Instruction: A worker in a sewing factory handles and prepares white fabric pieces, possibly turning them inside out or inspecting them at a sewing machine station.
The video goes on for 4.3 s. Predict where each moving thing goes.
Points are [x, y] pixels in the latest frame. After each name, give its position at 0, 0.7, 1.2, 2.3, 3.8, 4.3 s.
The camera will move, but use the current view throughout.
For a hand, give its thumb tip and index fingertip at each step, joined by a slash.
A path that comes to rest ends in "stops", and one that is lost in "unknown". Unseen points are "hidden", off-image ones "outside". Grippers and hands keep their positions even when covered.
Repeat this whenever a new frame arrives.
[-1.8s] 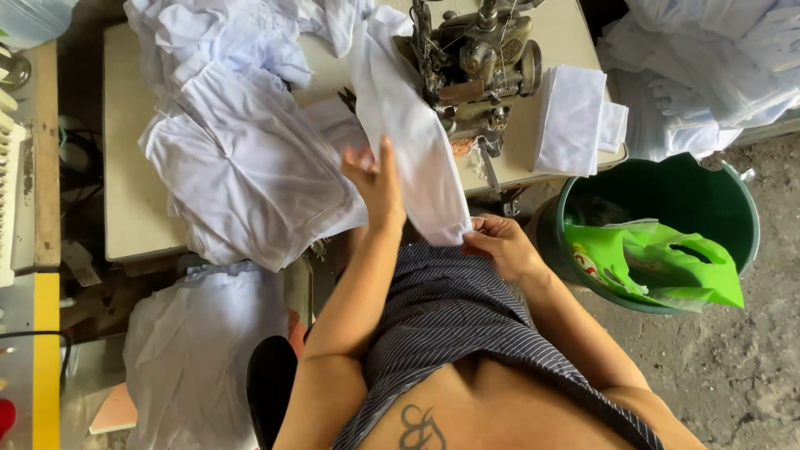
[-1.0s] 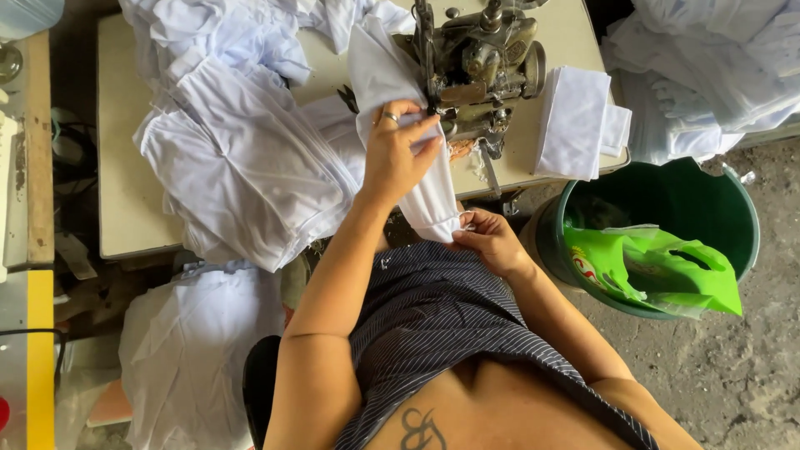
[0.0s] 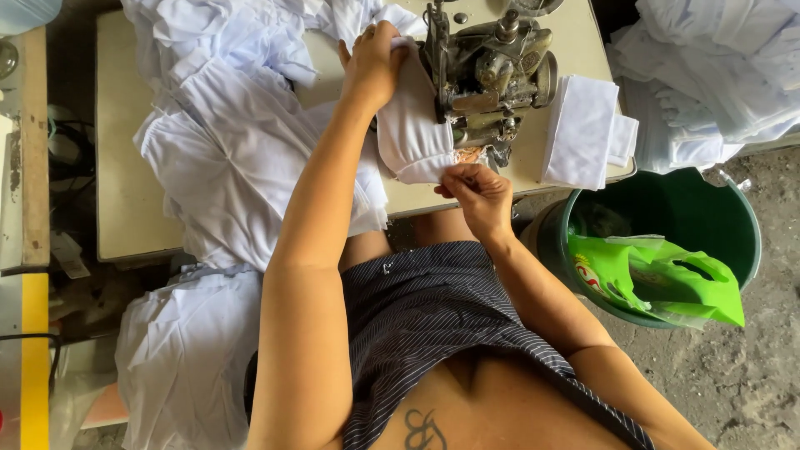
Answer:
white fabric shorts: [410, 112] [389, 68] [337, 142] [428, 327] [241, 182] [234, 186]
left hand: [402, 43]/[396, 49] [357, 6]/outside [298, 124]/[306, 89] [323, 384]/[326, 374] [224, 239]/[194, 236] [244, 243]/[213, 236]
right hand: [445, 180]/[446, 172] [448, 146]/[443, 130] [437, 161]/[450, 140] [614, 317]/[591, 311] [327, 188]/[330, 170] [326, 196]/[338, 195]

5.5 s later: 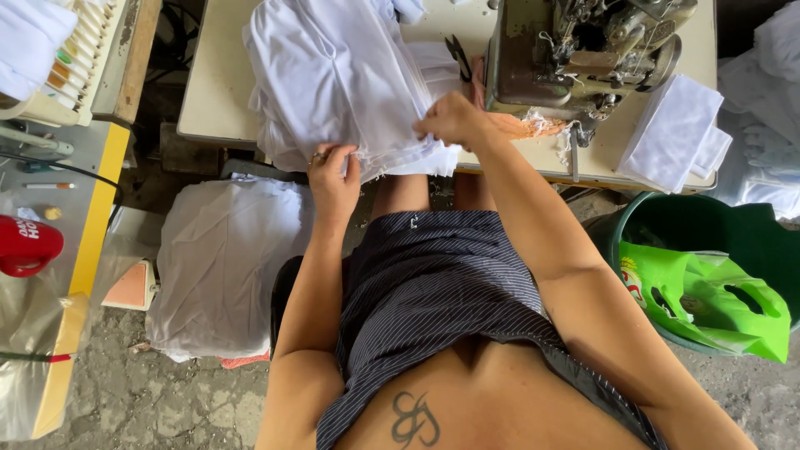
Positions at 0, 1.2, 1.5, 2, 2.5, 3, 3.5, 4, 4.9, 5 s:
left hand: [354, 157]/[355, 150] [366, 161]/[355, 133] [333, 182]/[337, 178] [409, 143]/[408, 126] [400, 144]/[410, 148] [420, 148]/[419, 148] [417, 142]/[416, 141] [432, 144]/[419, 138] [405, 143]/[410, 143] [415, 147]/[418, 144]
right hand: [417, 128]/[425, 136] [435, 115]/[446, 115] [430, 144]/[434, 137] [437, 125]/[435, 118] [449, 137]/[441, 141] [451, 144]/[440, 145] [435, 140]/[437, 141] [428, 136]/[437, 139] [437, 140]/[442, 143] [430, 141]/[436, 143]

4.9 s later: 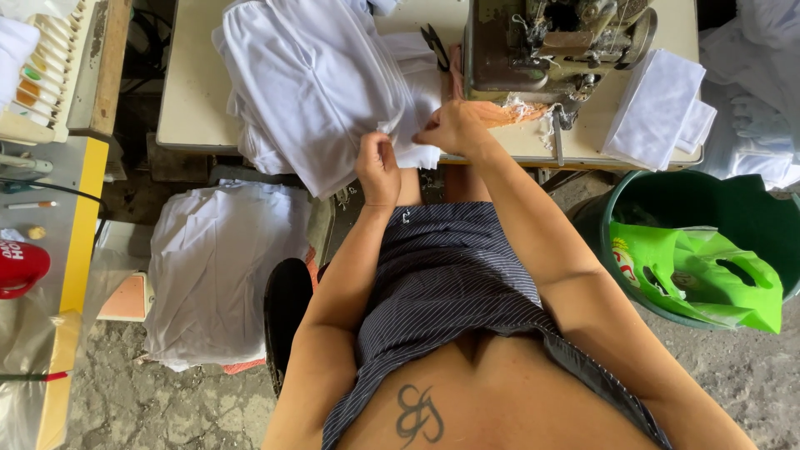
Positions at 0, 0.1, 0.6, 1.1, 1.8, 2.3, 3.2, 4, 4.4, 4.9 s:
white fabric shorts: hidden hidden hidden hidden outside [410, 59] [521, 168] [575, 181] [506, 197] [476, 147]
left hand: [389, 140]/[394, 139] [399, 143]/[402, 140] [399, 120]/[400, 121] [409, 132]/[407, 131] outside outside [511, 141]/[516, 129] [606, 302]/[582, 268] [592, 147]/[558, 135] [509, 72]/[512, 62]
right hand: [422, 134]/[428, 137] [416, 136]/[422, 138] [419, 131]/[427, 131] [440, 165]/[447, 159] [499, 222]/[499, 215] [559, 155]/[594, 34] [490, 172]/[565, 111] [590, 120]/[575, 109] [588, 123]/[587, 121] [511, 168]/[517, 162]

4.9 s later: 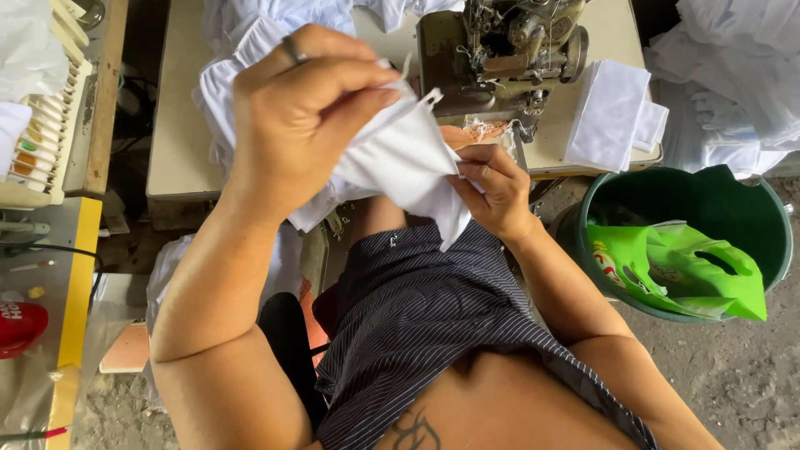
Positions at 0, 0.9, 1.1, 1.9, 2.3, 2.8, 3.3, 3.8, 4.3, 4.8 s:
white fabric shorts: [400, 156] [413, 153] [440, 155] [458, 168] [463, 172] [457, 173] [455, 157] [453, 138] [446, 124] [457, 109]
left hand: [392, 87]/[387, 78] [392, 85]/[393, 80] [450, 75]/[454, 59] [470, 107]/[476, 81] [469, 107]/[473, 83] [476, 104]/[477, 79] [477, 102]/[473, 83] [474, 108]/[469, 83] [475, 107]/[453, 30] [459, 93]/[443, 72]
right hand: [451, 174]/[455, 168] [468, 199]/[470, 193] [461, 209]/[465, 200] [475, 212]/[476, 207] [481, 209]/[483, 207] [477, 207]/[480, 206] [473, 180]/[474, 184] [469, 150]/[470, 154] [478, 129]/[476, 132] [473, 154]/[474, 159]

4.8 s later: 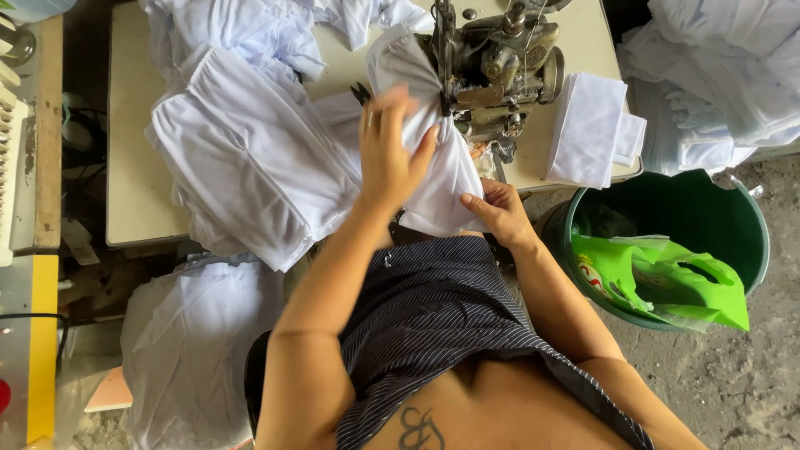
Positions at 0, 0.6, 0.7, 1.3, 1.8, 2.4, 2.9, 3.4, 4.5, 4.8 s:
white fabric shorts: [435, 150] [439, 169] [439, 175] [433, 173] [450, 168] [423, 130] [422, 153] [421, 147] [399, 68] [373, 66]
left hand: [436, 133]/[416, 114] [442, 237]/[423, 233] [467, 239]/[448, 236] [488, 255]/[496, 253] [440, 160]/[452, 174] [451, 140]/[450, 123] [450, 144]/[451, 121] [430, 87]/[425, 51] unknown
right hand: [454, 196]/[456, 198] [505, 232]/[519, 237] [499, 232]/[512, 239] [506, 251]/[503, 256] [538, 216]/[561, 203] [471, 245]/[475, 244] [454, 234]/[455, 233] [449, 205]/[455, 206] [449, 147]/[448, 131] [449, 146]/[451, 125]

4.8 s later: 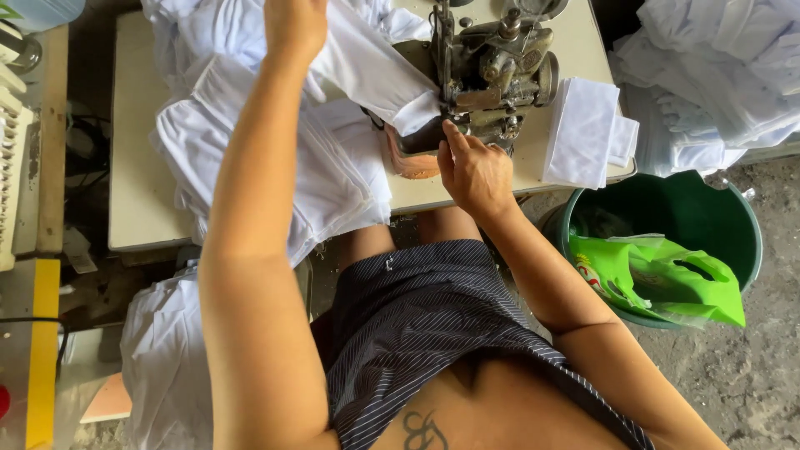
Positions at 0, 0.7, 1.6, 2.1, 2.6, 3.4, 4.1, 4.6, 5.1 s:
white fabric shorts: [369, 69] [449, 228] [398, 296] [370, 310] [114, 160] [244, 168] stops
white fabric shorts: hidden hidden hidden hidden hidden outside [271, 74] [406, 247] [456, 276]
left hand: [322, 3]/outside [439, 282]/[432, 282] [317, 397]/[322, 372] [335, 343]/[339, 322] [2, 173]/outside [264, 6]/[240, 5] unknown
right hand: [443, 144]/[444, 123] [480, 147]/[479, 153] [525, 294]/[524, 287] [431, 309]/[422, 307] unknown

